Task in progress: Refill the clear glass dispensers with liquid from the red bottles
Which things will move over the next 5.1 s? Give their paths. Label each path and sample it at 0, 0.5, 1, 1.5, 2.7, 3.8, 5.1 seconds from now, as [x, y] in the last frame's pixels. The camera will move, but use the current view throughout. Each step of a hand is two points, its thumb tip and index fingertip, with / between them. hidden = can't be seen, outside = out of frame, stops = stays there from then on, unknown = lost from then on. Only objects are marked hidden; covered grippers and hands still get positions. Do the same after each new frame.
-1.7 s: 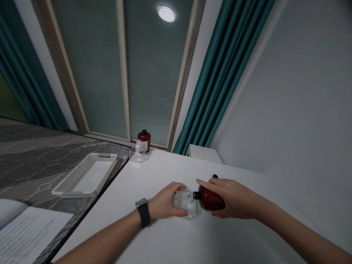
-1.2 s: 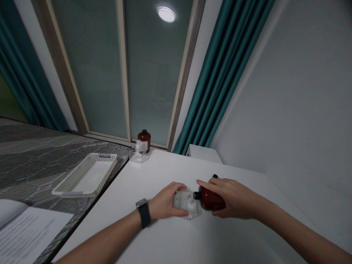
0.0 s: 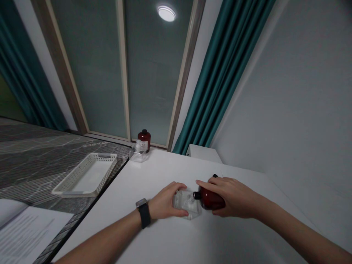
right hand: [217, 211]/[196, 183] [217, 211]/[196, 183] [218, 212]/[204, 188] [217, 212]/[204, 192] [216, 209]/[203, 190] stops

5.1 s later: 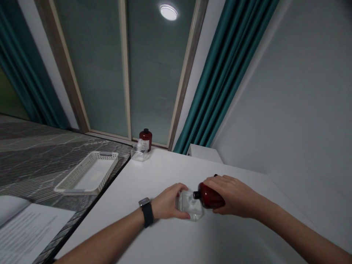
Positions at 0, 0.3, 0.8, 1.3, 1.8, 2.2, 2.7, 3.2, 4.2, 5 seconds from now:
red refill bottle: [211, 196] [210, 197] [215, 187] [215, 190] [215, 191] [203, 178] [200, 173] stops
white dispenser pump head: hidden hidden [230, 180] [230, 180] [230, 180] [230, 180] [230, 180] [230, 180] [243, 172] [199, 191]
left hand: [189, 220]/[188, 193] [189, 220]/[188, 193] [188, 219]/[189, 193] [187, 216]/[190, 192] [185, 214]/[190, 191] [185, 214]/[191, 192] [186, 215]/[191, 191] [184, 212]/[191, 191] [185, 215]/[191, 191] [187, 218]/[190, 191]
right hand: [216, 209]/[203, 190] [215, 208]/[202, 190] [213, 200]/[210, 175] [216, 189]/[213, 175] [218, 189]/[212, 177] [200, 182]/[205, 168] [204, 179]/[208, 163] [229, 179]/[231, 175] [241, 174]/[238, 170] [199, 195]/[191, 183]

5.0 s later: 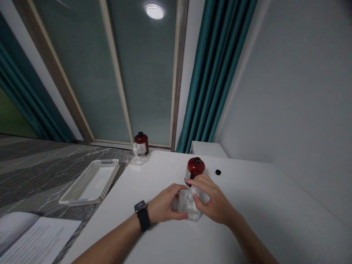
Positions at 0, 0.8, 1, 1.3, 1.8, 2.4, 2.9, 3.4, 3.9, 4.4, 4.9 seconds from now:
white dispenser pump head: [194, 191] [189, 191] [189, 191] [188, 191] [190, 193] [190, 192] [190, 193] [191, 193] [190, 193] [189, 195] [188, 196]
left hand: [186, 219]/[188, 191] [183, 214]/[186, 189] [183, 213]/[186, 189] [184, 214]/[185, 185] [182, 207]/[194, 191] [183, 206]/[192, 190] [186, 198]/[192, 188] [189, 195]/[192, 191] [188, 194]/[188, 186] [188, 198]/[186, 184] [187, 201]/[185, 184]
right hand: [195, 195]/[185, 183] [190, 201]/[188, 177] [190, 205]/[187, 177] [192, 203]/[189, 175] [194, 201]/[190, 173] [190, 199]/[188, 175] [190, 200]/[189, 174] [189, 200]/[188, 174] [190, 199]/[186, 177] [190, 202]/[185, 180] [187, 202]/[182, 181]

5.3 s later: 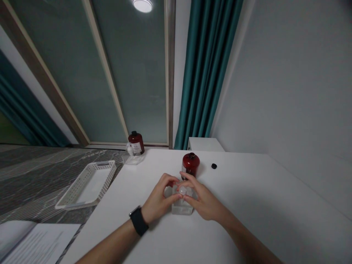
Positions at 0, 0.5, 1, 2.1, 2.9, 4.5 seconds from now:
clear square glass dispenser: [183, 202] [183, 200] [184, 198] [218, 197] [258, 170] [264, 151]
white dispenser pump head: [183, 191] [184, 193] [185, 192] [219, 191] [261, 165] [267, 147]
left hand: [181, 194]/[179, 184] [177, 205]/[182, 185] [185, 214]/[185, 186] [218, 209]/[218, 190] [259, 173]/[256, 164] [267, 157]/[259, 149]
right hand: [182, 197]/[178, 174] [192, 199]/[181, 185] [187, 201]/[178, 186] [226, 207]/[223, 179] [268, 172]/[265, 159] [285, 162]/[287, 159]

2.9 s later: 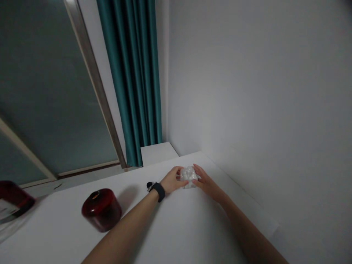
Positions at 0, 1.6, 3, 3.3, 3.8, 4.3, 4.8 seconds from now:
clear square glass dispenser: [188, 177] [199, 150] stops
white dispenser pump head: [189, 172] [200, 147] stops
left hand: [188, 182]/[186, 171] [200, 156]/[195, 150] [198, 157]/[193, 146] [198, 161]/[192, 147] [192, 173]/[190, 162] [177, 169]/[175, 161] [124, 167]/[126, 164]
right hand: [192, 180]/[192, 165] [209, 160]/[211, 156] [209, 159]/[209, 155] [209, 159]/[209, 155] [204, 165]/[203, 161] [187, 176]/[185, 170] [150, 183]/[147, 177]

